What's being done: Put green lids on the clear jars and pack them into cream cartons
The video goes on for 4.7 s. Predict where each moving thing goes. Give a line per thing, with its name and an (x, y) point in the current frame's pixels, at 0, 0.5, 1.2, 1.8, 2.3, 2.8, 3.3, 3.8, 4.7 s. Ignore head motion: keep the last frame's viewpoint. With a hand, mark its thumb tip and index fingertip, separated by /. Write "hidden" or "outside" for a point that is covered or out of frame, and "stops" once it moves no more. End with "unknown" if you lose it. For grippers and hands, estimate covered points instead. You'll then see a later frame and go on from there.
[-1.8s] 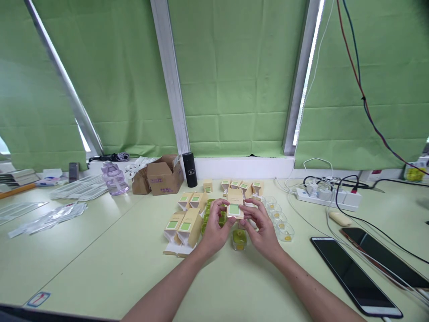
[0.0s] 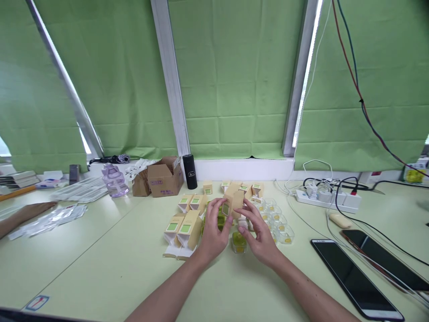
cream carton with green label: (233, 201) (227, 204) (226, 214) (239, 232) (240, 238) (241, 237) (241, 238) (241, 238) (240, 241)
clear jar with green lid: (239, 241) (239, 241) (240, 241) (257, 208) (256, 210) (256, 209) (256, 207) (252, 207) (245, 214)
left hand: (231, 215)/(228, 201) (231, 212)/(224, 202) (225, 217)/(220, 203) (234, 237)/(232, 217) (235, 241)/(234, 219) (232, 232)/(240, 228) (235, 224)/(239, 217) (226, 233)/(235, 210) (223, 234)/(234, 209)
right hand: (240, 226)/(235, 211) (244, 225)/(234, 211) (244, 246)/(239, 237) (255, 209)/(256, 200) (254, 209)/(255, 200) (254, 209)/(256, 200) (255, 208)/(257, 199) (255, 210)/(254, 199) (248, 219)/(243, 206)

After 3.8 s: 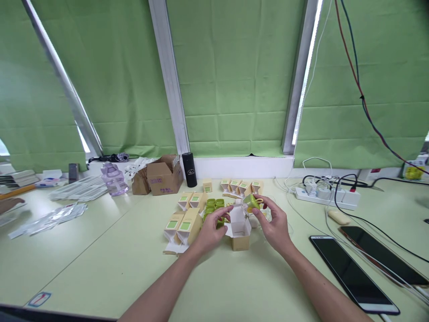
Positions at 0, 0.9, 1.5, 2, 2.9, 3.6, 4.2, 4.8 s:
clear jar with green lid: (251, 204) (244, 211) (241, 221) (238, 229) (237, 230) stops
right hand: (254, 207)/(253, 197) (247, 216)/(242, 204) (244, 226)/(239, 215) (241, 234)/(240, 227) (240, 224)/(237, 228) (239, 225)/(237, 230) (243, 220)/(238, 223) (252, 215)/(247, 208)

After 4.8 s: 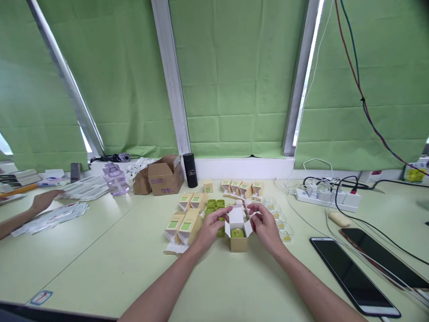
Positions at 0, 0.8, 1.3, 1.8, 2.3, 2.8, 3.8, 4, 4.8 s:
left hand: (224, 225)/(233, 209) (230, 224)/(232, 209) (234, 225)/(231, 212) (233, 226)/(230, 213) (233, 226)/(228, 214) (233, 227)/(231, 216) (230, 228)/(232, 225) (230, 228)/(232, 225) (233, 227)/(231, 230)
right hand: (252, 215)/(247, 209) (249, 221)/(247, 209) (246, 222)/(246, 208) (242, 221)/(244, 208) stops

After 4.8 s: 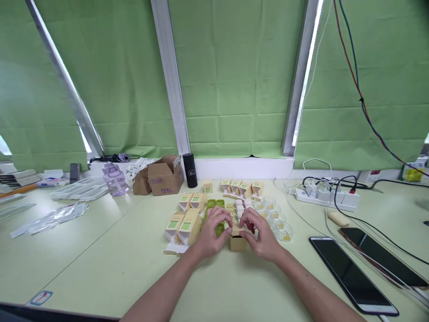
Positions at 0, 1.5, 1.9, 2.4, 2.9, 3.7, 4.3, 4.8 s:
cream carton with green label: (238, 240) (238, 238) (238, 238) (238, 238) (238, 235) (239, 233) stops
left hand: (233, 227)/(231, 230) (233, 235)/(232, 237) (233, 236)/(231, 239) (231, 229)/(234, 230) (225, 226)/(234, 223) (222, 228)/(232, 223) (228, 225)/(234, 219) (243, 239)/(245, 220)
right hand: (242, 232)/(242, 230) (245, 235)/(248, 237) (247, 236)/(250, 238) (248, 239)/(245, 234) (253, 232)/(243, 220) (254, 229)/(242, 216) (259, 221)/(249, 213) (253, 214)/(253, 217)

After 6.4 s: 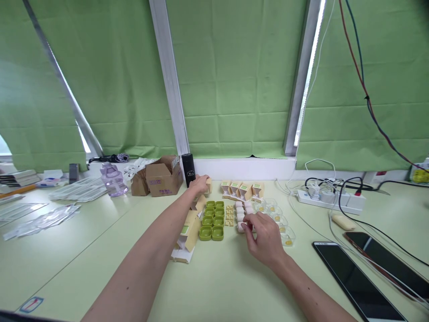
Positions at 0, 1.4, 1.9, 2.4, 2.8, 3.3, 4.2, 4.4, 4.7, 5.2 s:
green square lid: (217, 233) (217, 233) (217, 233) (217, 233) (217, 233) (217, 233) (218, 236) (222, 237) (227, 235) (231, 230)
right hand: (247, 224)/(245, 227) (246, 225)/(243, 226) (244, 227)/(242, 228) (243, 227)/(241, 230) (242, 230)/(241, 234) (244, 236)/(240, 240) (240, 239)/(238, 242) (240, 239)/(237, 239) (239, 238)/(233, 228) (238, 237)/(234, 215)

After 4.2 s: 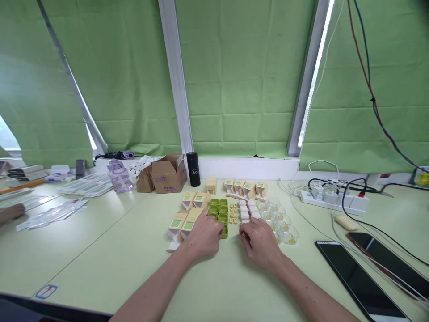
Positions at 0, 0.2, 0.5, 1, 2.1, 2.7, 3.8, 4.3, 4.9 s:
green square lid: (223, 232) (227, 233) (233, 231) (236, 226) (244, 217) (244, 215) (243, 215) (244, 217) (230, 209)
left hand: (218, 237)/(219, 241) (221, 239)/(222, 244) (226, 239)/(228, 243) (231, 232)/(232, 238) (233, 220)/(240, 209) (236, 221)/(238, 205) (239, 220)/(238, 212) (238, 224)/(241, 208) (232, 215)/(228, 200)
right hand: (245, 236)/(243, 238) (245, 235)/(242, 235) (244, 235)/(238, 225) (243, 233)/(239, 212) (248, 223)/(246, 211) (249, 216)/(248, 212) (245, 222)/(245, 210) (247, 222)/(245, 212) (245, 231)/(235, 226)

